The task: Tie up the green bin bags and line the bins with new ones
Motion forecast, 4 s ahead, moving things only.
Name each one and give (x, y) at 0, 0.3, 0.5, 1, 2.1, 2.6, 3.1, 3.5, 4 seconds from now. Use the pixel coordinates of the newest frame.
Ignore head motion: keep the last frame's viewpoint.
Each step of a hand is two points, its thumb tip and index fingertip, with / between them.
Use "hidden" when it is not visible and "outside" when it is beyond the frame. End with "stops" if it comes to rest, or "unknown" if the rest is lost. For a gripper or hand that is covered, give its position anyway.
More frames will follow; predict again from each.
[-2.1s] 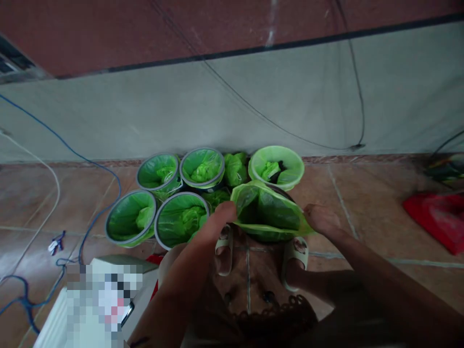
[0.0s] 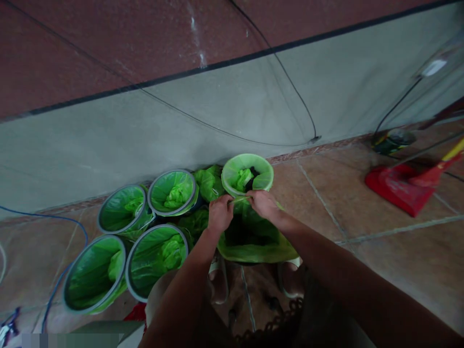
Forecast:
green bin bag: (253, 232) (250, 227) (238, 223) (243, 232) (246, 230) (245, 236) (246, 233) (248, 231) (244, 238)
left hand: (231, 206)/(232, 201) (205, 220)/(208, 217) (191, 220)/(193, 218) (214, 210)/(213, 214) (206, 216)/(204, 207) (225, 211)/(227, 212) (217, 216)/(220, 217) (208, 217)/(213, 218) (221, 209)/(224, 210)
right hand: (250, 199)/(246, 198) (263, 194)/(261, 195) unknown

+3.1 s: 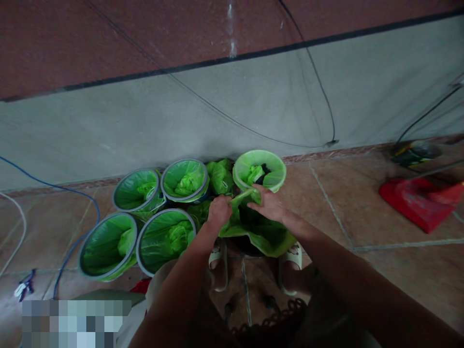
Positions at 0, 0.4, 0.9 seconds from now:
right hand: (251, 203)/(254, 186) (266, 194)/(261, 192) (253, 203)/(249, 196)

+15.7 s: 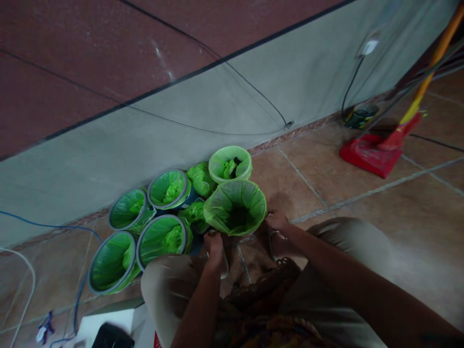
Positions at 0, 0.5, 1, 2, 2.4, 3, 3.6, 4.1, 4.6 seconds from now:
green bin bag: hidden (235, 207) (236, 207) (237, 210) (237, 210) (238, 210) (233, 214) (234, 213) (243, 215)

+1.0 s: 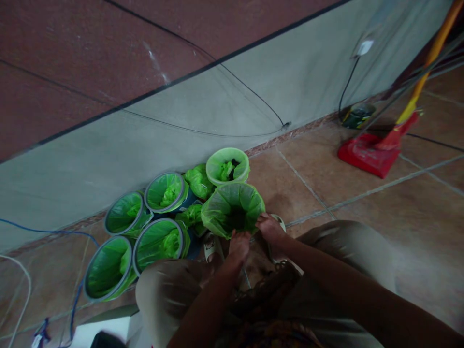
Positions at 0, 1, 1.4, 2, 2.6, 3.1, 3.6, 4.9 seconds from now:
green bin bag: (233, 210) (234, 214) (235, 213) (235, 213) (231, 217) (232, 216) (241, 219) (241, 217)
left hand: (244, 240)/(248, 239) (239, 249)/(243, 238) (242, 245)/(244, 244) (243, 246)/(245, 245) (212, 244)/(217, 238) (237, 251)/(238, 251) (223, 247)/(226, 249) (241, 253)/(241, 253)

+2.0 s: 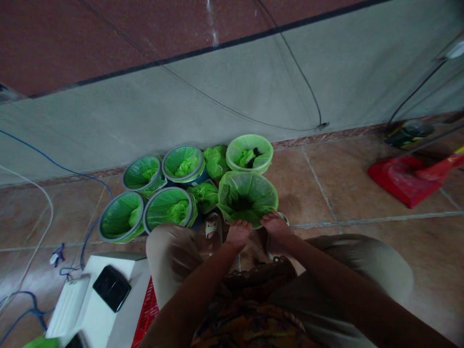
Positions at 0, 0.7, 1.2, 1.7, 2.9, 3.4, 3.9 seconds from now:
left hand: (248, 231)/(249, 231) (219, 221)/(224, 218) (241, 235)/(241, 235) (229, 227)/(230, 230) (244, 237)/(243, 237) (230, 220)/(237, 214) (244, 228)/(244, 229)
right hand: (265, 229)/(262, 228) (263, 226)/(253, 219) (263, 230)/(261, 230) (257, 239)/(256, 236) (267, 236)/(264, 235) (277, 233)/(275, 231) (269, 224)/(267, 224)

